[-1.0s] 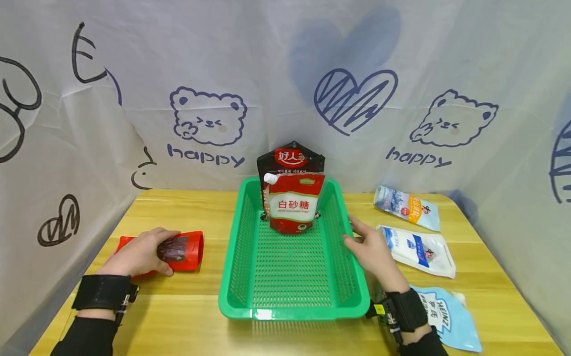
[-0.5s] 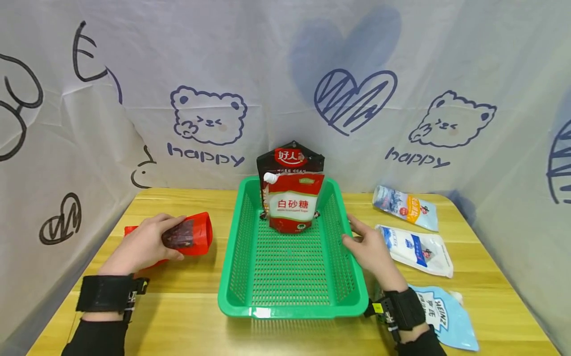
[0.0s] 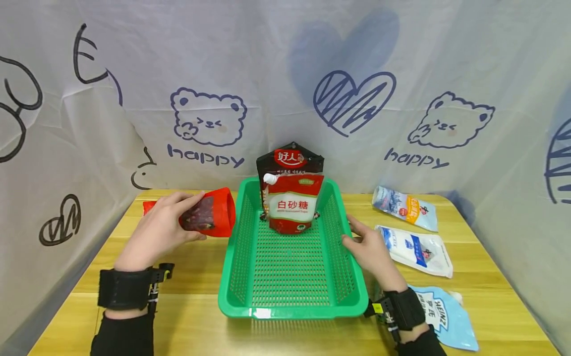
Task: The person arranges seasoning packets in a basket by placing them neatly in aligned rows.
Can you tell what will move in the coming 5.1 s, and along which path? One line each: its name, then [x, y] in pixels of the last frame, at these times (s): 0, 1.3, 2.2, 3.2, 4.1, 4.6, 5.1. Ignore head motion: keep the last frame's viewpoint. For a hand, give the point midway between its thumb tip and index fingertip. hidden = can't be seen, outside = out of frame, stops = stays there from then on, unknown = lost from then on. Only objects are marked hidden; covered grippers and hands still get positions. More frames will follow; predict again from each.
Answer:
red dried chili pouch: [190, 215] [252, 222] [264, 232] [276, 222] [289, 197] [285, 196] [277, 193]
left hand: [207, 213] [266, 220] [283, 228] [289, 224] [251, 187] [264, 193] [261, 191]
right hand: [340, 222] [340, 222] [336, 217] [323, 226] [338, 219] [332, 220] [336, 217]

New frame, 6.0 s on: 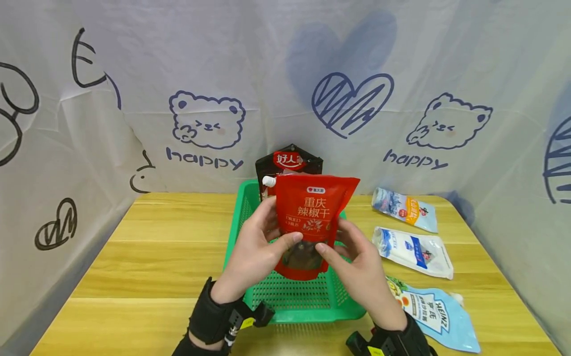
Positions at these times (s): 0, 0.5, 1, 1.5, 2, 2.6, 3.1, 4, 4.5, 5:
red dried chili pouch: [309, 223] [326, 214] [324, 221] [327, 234] [314, 222] [300, 210] [290, 216] [287, 220] stops
left hand: [296, 213] [305, 224] [301, 229] [301, 241] [293, 230] [245, 225] [237, 227] stops
right hand: [318, 227] [329, 222] [354, 210] [347, 225] [331, 211] [304, 198] [289, 202] [328, 182] [403, 193] [409, 235]

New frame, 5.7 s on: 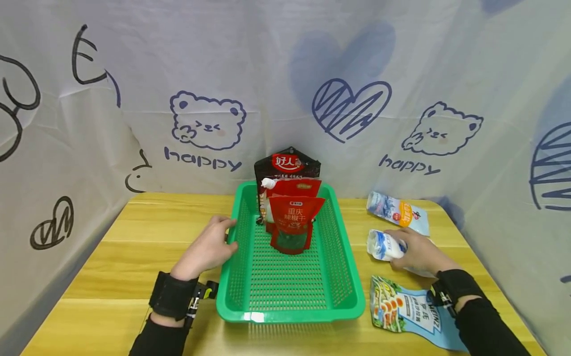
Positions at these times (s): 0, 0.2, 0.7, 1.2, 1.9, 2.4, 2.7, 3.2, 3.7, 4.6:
white and blue sea salt pouch: [400, 249] [400, 248] [400, 240] [392, 230] [352, 230] [335, 229] [333, 232] [327, 237] [324, 232] [306, 189]
left hand: [236, 229] [236, 228] [237, 229] [236, 228] [236, 228] [236, 227] [240, 210] [279, 213] [296, 224] [270, 201]
right hand: [378, 244] [379, 243] [381, 235] [373, 226] [341, 227] [320, 227] [317, 230] [308, 234] [307, 233] [314, 219]

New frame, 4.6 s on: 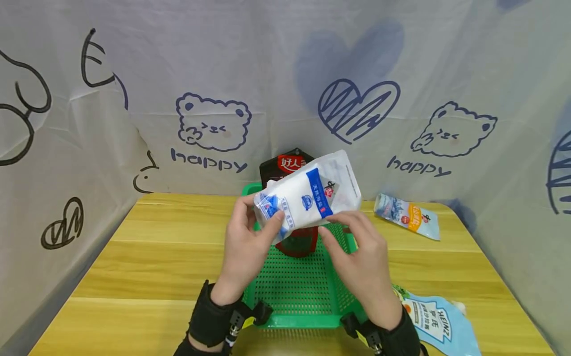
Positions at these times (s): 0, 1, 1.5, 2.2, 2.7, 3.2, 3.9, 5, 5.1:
white and blue sea salt pouch: [310, 197] [328, 189] [332, 189] [309, 199] [308, 200] [293, 219] [303, 228] [303, 237] [301, 239]
left hand: [274, 205] [296, 217] [298, 215] [291, 213] [292, 215] [276, 209] [284, 216] [292, 219] [290, 221]
right hand: [319, 223] [327, 209] [333, 212] [325, 216] [319, 218] [310, 228] [317, 232] [341, 229] [341, 229]

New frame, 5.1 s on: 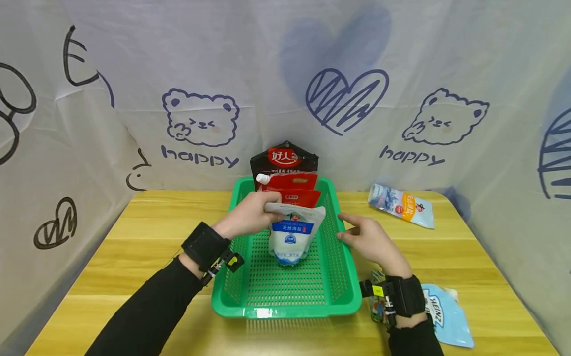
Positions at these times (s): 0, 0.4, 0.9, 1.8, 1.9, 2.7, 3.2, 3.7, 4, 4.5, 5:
light blue and orange salt pouch: [402, 205] [402, 205] [402, 205] [402, 205] [402, 205] [402, 205] [402, 205] [398, 203] [396, 204] [393, 208] [390, 205]
left hand: [280, 215] [275, 219] [271, 226] [227, 211] [230, 215] [236, 222] [235, 223] [236, 223] stops
right hand: [333, 221] [333, 222] [332, 222] [333, 222] [333, 223] [348, 207] [384, 186] [384, 204] [386, 203] [385, 207] [390, 204]

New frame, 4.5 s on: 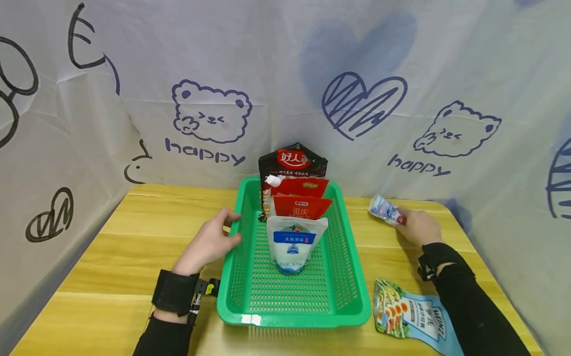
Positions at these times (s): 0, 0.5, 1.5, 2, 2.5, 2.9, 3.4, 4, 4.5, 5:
light blue and orange salt pouch: [397, 216] [396, 213] [374, 215] [347, 223] [337, 228] [319, 234] [311, 226] [304, 217] [313, 216] [320, 220]
left hand: [241, 224] [243, 228] [243, 228] [242, 210] [296, 217] [306, 219] [295, 213] [283, 207] [290, 210] [295, 224]
right hand: [389, 214] [395, 212] [388, 209] [366, 214] [356, 217] [337, 222] [329, 222] [347, 203] [350, 204] [353, 206]

